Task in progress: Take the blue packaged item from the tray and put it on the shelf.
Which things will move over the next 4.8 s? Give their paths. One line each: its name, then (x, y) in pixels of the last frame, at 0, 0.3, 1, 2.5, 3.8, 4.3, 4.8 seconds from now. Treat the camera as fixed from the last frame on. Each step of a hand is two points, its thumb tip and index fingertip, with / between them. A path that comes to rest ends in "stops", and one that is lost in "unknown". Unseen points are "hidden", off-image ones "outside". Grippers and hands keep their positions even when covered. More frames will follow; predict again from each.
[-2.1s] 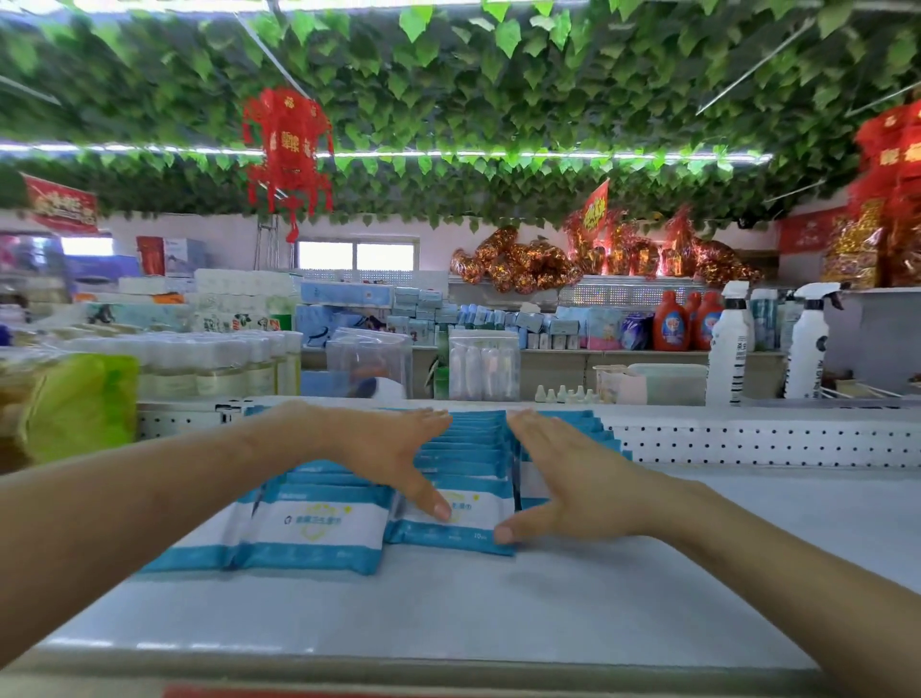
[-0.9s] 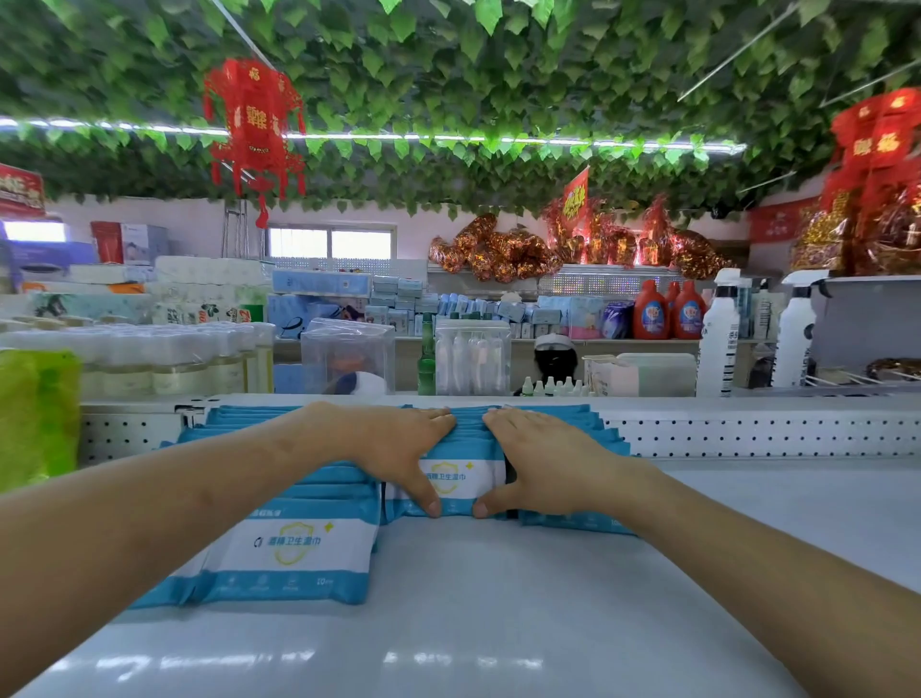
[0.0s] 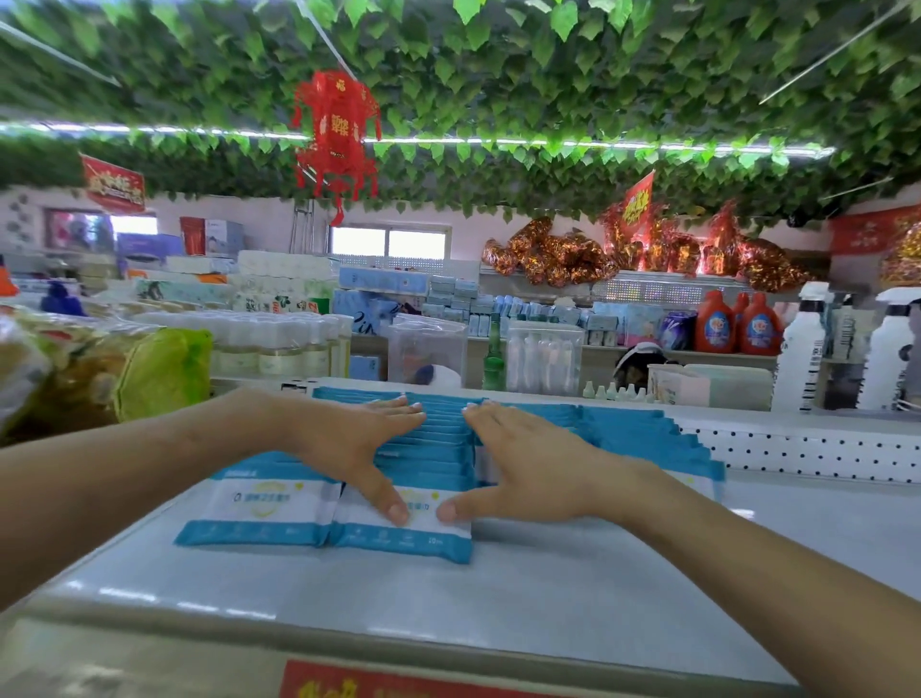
row of blue wet wipe packs: (281, 472) (281, 472) (281, 472) (323, 425) (303, 430) (311, 439) (311, 439)
row of blue wet wipe packs: (420, 463) (418, 464) (427, 440) (421, 451) stops
blue wet wipe pack: (263, 507) (263, 507) (263, 507) (317, 465) (297, 464) stops
blue wet wipe pack: (406, 515) (411, 505) (421, 476) (425, 492) stops
left hand: (406, 508)/(427, 405) (408, 517)/(436, 418) (400, 497)/(433, 403) (293, 484)/(322, 401) (265, 492)/(279, 383) (224, 506)/(238, 388) (220, 503)/(251, 408)
right hand: (444, 508)/(464, 407) (422, 525)/(441, 423) (434, 509)/(452, 414) (313, 494)/(353, 418) (306, 473)/(312, 402) (314, 465)/(271, 458) (331, 468)/(282, 461)

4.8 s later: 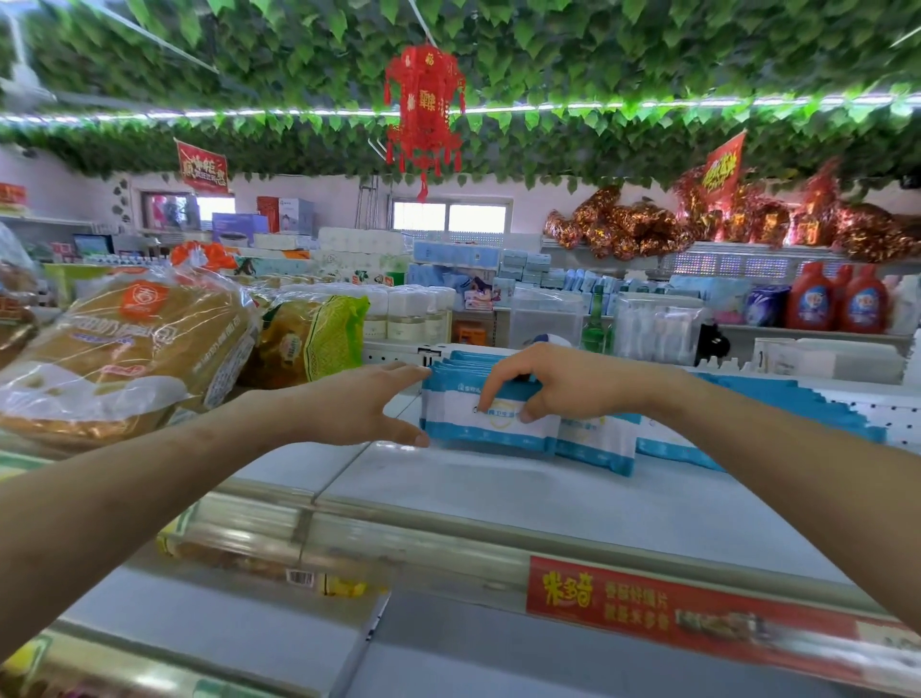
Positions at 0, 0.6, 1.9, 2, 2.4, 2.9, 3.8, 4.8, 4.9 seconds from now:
row of blue wet wipe packs: (599, 432) (599, 432) (599, 432) (599, 432) (599, 432) (580, 399) stops
row of blue wet wipe packs: (679, 432) (679, 432) (693, 409) stops
blue wet wipe pack: (492, 410) (707, 435) (691, 435) (688, 433) (691, 442) stops
blue wet wipe pack: (593, 438) (593, 438) (593, 438) (593, 438) (593, 438) (573, 426) (583, 427) (754, 439) (800, 442)
left hand: (431, 439)/(433, 364) (542, 407)/(552, 355) (688, 465)/(663, 396) (685, 461)/(662, 398) (645, 412)/(605, 363) (563, 447)/(564, 364) (550, 420)/(537, 358) (601, 421)/(596, 370) (630, 422)/(624, 370)
right hand: (516, 415)/(481, 407) (721, 434)/(682, 425) (723, 457)/(708, 380) (721, 455)/(707, 380) (702, 441)/(689, 365) (592, 454)/(593, 378) (594, 426)/(559, 387) (769, 438)/(732, 427) (813, 446)/(779, 436)

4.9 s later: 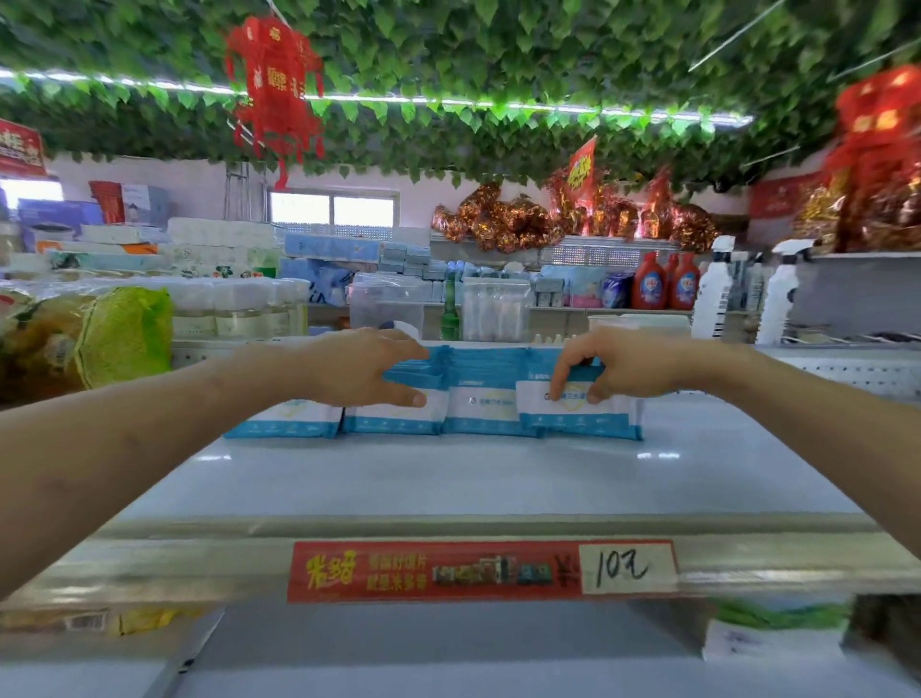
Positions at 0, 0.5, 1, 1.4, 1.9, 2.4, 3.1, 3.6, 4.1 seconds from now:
row of blue wet wipe packs: (291, 413) (291, 413) (291, 413) (291, 413) (291, 413) (291, 413) (291, 413) (291, 413) (287, 387)
row of blue wet wipe packs: (604, 400) (604, 400) (604, 400) (604, 400) (608, 383) (602, 381) (595, 379) stops
blue wet wipe pack: (573, 399) (596, 404) (599, 411) (598, 411) (601, 411) (603, 409) (606, 406) (588, 410) (588, 410)
left hand: (427, 396)/(431, 348) (453, 389)/(458, 345) (437, 389)/(437, 348) (498, 395)/(486, 337) (594, 436)/(579, 357) (594, 432)/(579, 358) (576, 435)/(558, 358) (300, 415)/(289, 326) (271, 427)/(272, 354)
right hand: (583, 401)/(553, 395) (608, 407)/(576, 400) (618, 402)/(601, 388) (633, 405)/(638, 352) (611, 424)/(609, 374) (614, 421)/(604, 363) (598, 420)/(574, 347) (408, 407)/(409, 337) (303, 426)/(317, 348)

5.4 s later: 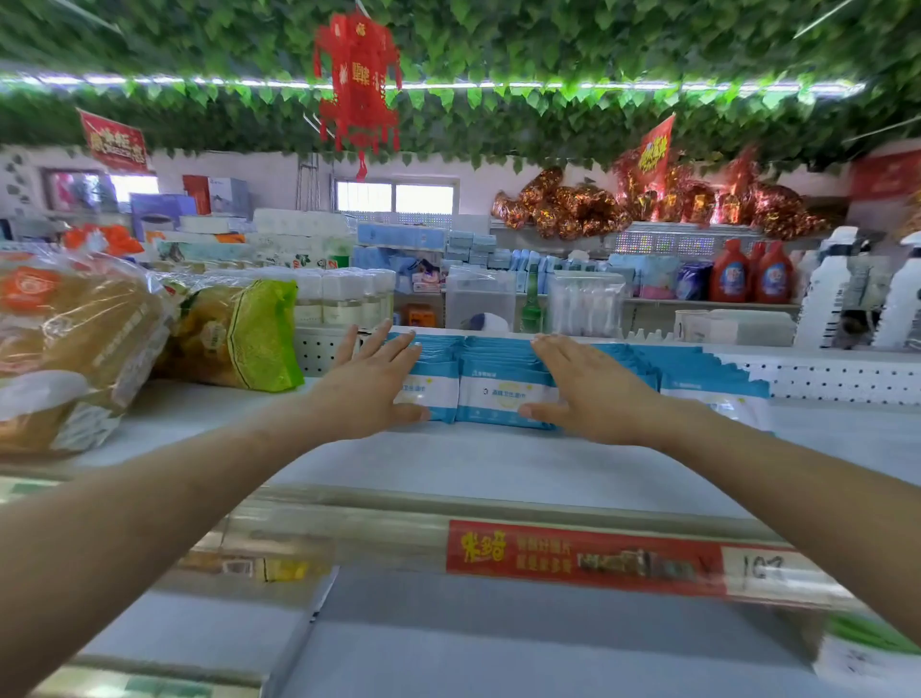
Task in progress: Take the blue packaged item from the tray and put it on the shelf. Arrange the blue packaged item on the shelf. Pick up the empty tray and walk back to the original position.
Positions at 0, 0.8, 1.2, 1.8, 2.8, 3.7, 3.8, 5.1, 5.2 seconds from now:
left hand: (429, 407)/(415, 340) (246, 501)/(172, 415) outside unknown
right hand: (522, 404)/(534, 337) (289, 502)/(285, 437) outside outside outside unknown

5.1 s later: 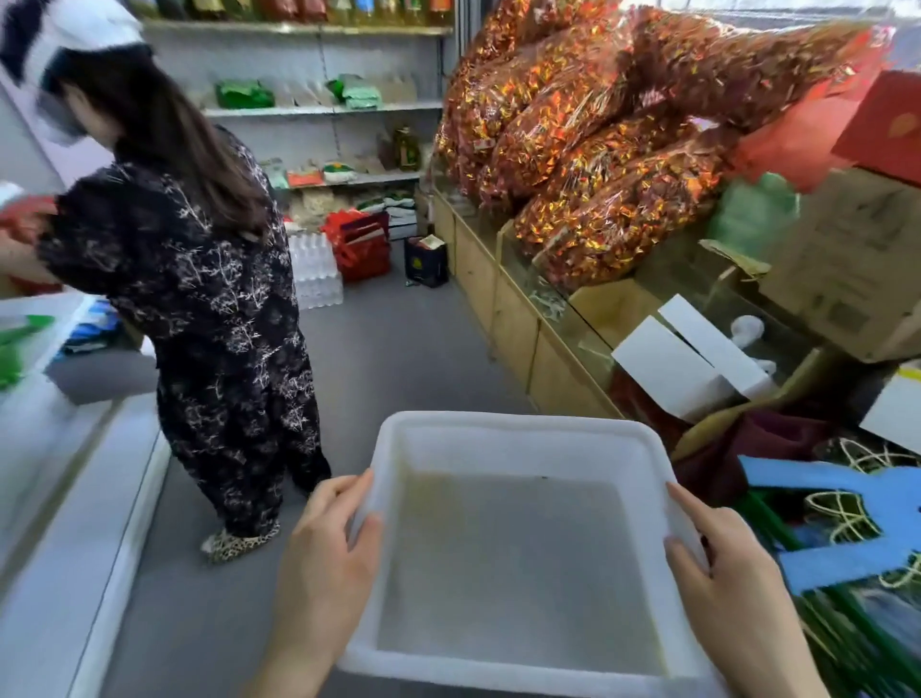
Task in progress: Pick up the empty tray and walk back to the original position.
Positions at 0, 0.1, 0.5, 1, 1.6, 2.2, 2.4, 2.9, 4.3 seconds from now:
white plastic tray: (518, 554) (504, 517) (448, 361) (418, 271) (372, 215) (316, 181) (303, 177) (284, 163) (291, 224)
left hand: (372, 514)/(375, 471) (370, 484)/(369, 446) (351, 331)/(348, 310) (347, 247)/(343, 233) (320, 194)/(308, 193) (266, 162)/(260, 155) (258, 157)/(253, 148) (244, 156)/(239, 146) (267, 224)/(270, 225)
right hand: (671, 544)/(674, 481) (639, 493)/(637, 438) (532, 323)/(530, 291) (476, 235)/(471, 213) (413, 179)/(405, 164) (351, 154)/(347, 143) (337, 153)/(334, 144) (311, 141)/(309, 135) (312, 221)/(315, 222)

